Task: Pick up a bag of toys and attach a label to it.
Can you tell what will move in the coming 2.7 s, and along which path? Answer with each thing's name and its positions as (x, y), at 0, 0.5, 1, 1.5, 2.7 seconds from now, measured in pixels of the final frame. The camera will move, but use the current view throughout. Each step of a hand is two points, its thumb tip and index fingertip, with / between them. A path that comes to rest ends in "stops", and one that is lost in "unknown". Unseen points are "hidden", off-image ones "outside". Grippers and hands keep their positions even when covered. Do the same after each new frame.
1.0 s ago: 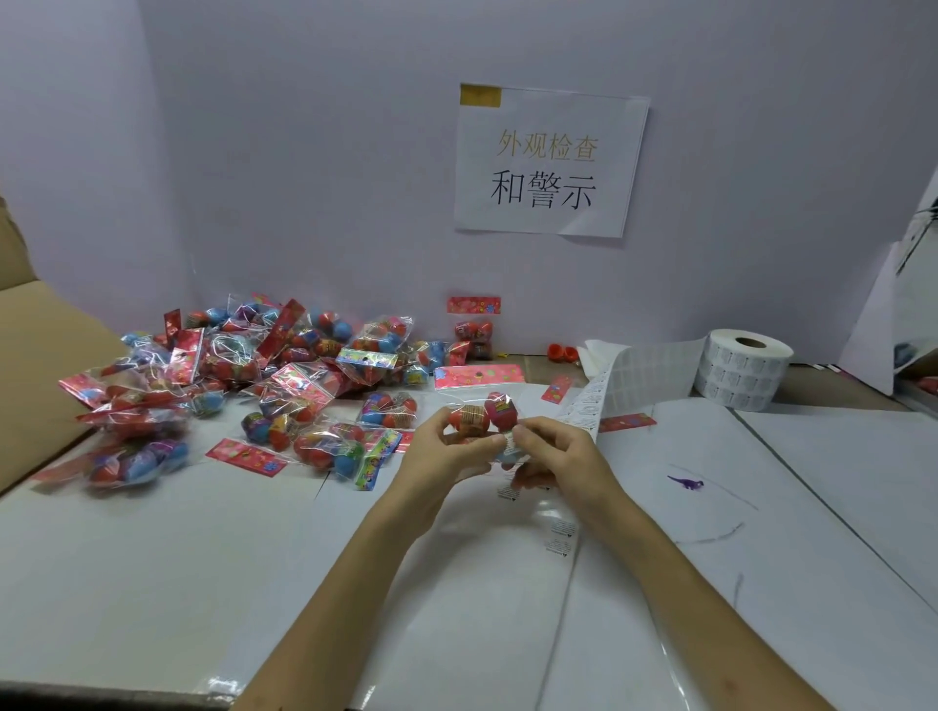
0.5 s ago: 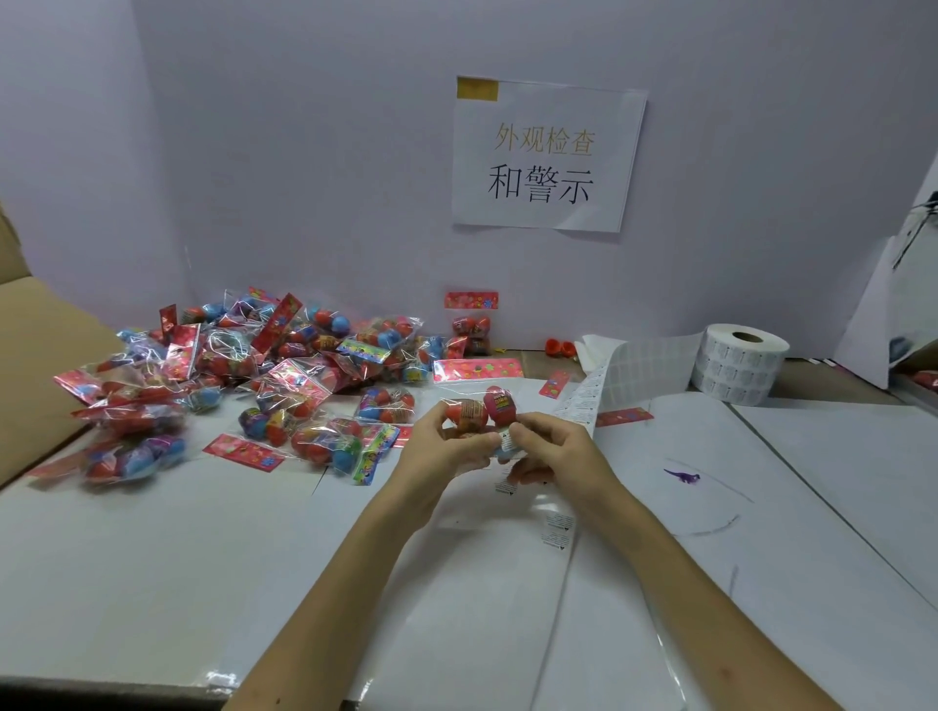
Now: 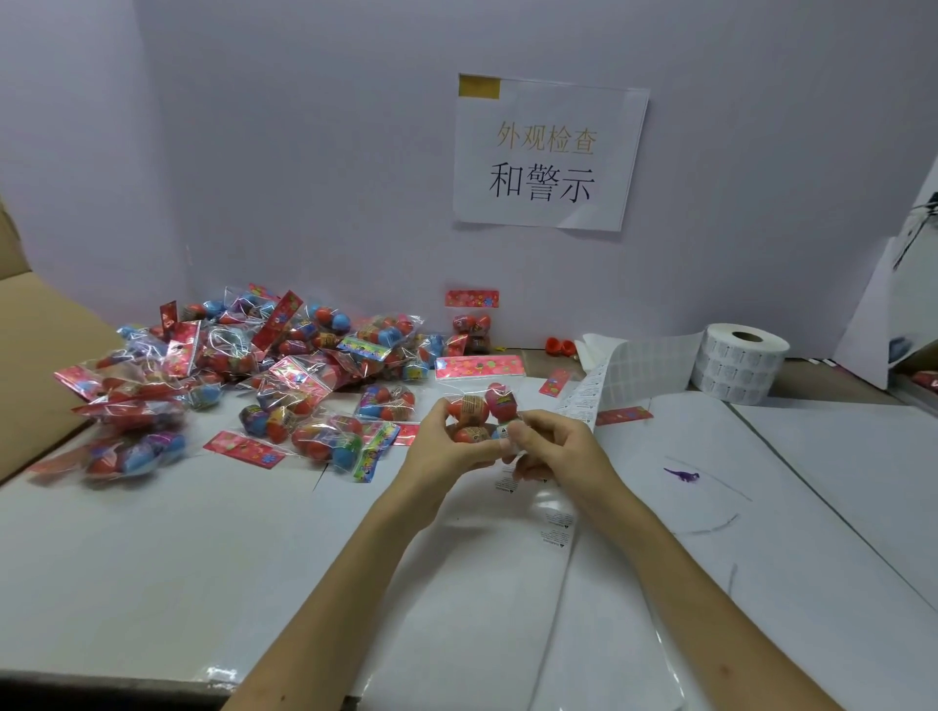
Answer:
clear bag of toy eggs with red header card: (482, 406) (480, 400) (479, 402) (487, 410) (524, 432)
left hand: (515, 443)/(486, 407) (502, 418)/(486, 403) (496, 422)/(480, 407) (497, 439)/(488, 416) (498, 424)/(487, 413)
right hand: (509, 423)/(499, 432) (505, 425)/(494, 418) (500, 428)/(492, 418) (512, 415)/(503, 414) (535, 409)/(537, 401)

